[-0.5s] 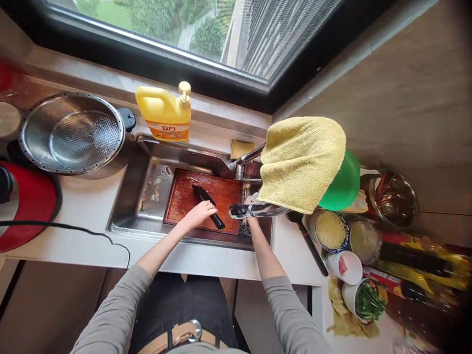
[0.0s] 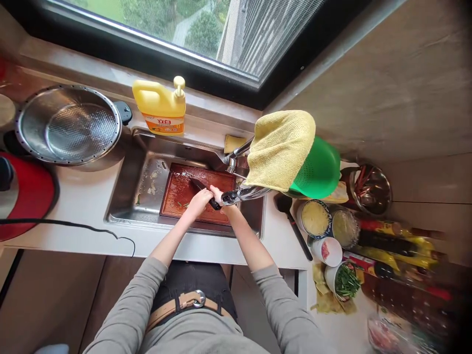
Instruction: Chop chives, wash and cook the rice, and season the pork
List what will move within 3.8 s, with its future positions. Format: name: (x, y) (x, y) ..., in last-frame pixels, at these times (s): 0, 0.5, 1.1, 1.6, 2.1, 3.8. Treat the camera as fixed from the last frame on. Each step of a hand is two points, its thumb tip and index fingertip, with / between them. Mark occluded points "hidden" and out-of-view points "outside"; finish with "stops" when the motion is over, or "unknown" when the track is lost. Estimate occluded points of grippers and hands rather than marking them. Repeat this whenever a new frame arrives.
black cleaver: (205, 192) (209, 189) (210, 201) (206, 190) (215, 204) (223, 220)
left hand: (210, 199)/(216, 198) (214, 206)/(222, 197) (195, 189)/(193, 182) (198, 186)/(199, 185) (223, 189)/(221, 179) (185, 196)/(184, 195)

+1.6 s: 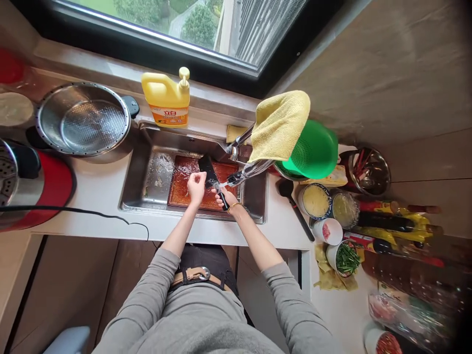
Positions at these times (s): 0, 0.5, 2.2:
black cleaver: (212, 177) (221, 189) (229, 203)
left hand: (204, 173)/(205, 173) (227, 176)/(225, 167) (191, 185)/(190, 184)
right hand: (219, 183)/(214, 192) (227, 196)/(222, 205) (235, 220)/(235, 220)

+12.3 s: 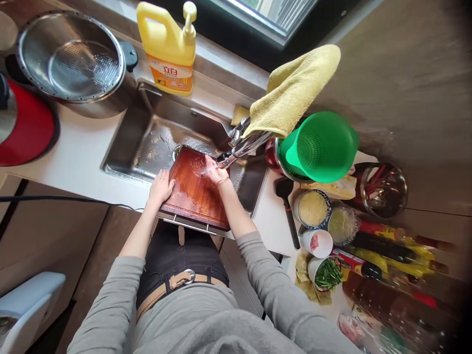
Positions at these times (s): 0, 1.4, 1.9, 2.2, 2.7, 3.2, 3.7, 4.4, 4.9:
red-brown wooden cutting board: (196, 189) (200, 188) (193, 187) (193, 187) (198, 187) (205, 179) (205, 162) (234, 182) (405, 220)
left hand: (173, 181)/(169, 171) (173, 181)/(172, 173) (207, 161)/(209, 160) unknown
right hand: (216, 157)/(214, 153) (225, 180)/(229, 177) unknown

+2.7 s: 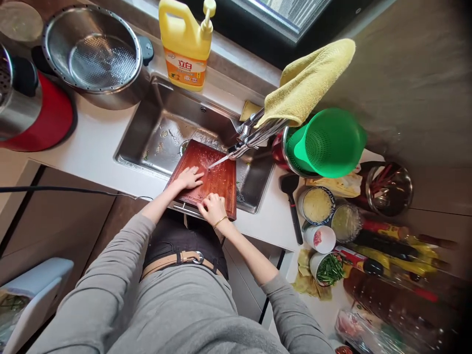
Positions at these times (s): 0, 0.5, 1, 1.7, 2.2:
red-brown wooden cutting board: (206, 179) (213, 171) (216, 153) (246, 170) (412, 199)
left hand: (200, 181)/(201, 174) (186, 150)/(190, 159) (171, 117)/(187, 139) (189, 155)/(200, 168) (280, 169)/(275, 184)
right hand: (198, 204)/(202, 207) (217, 184)/(218, 183) (228, 161)/(228, 163) (310, 174)/(349, 175) unknown

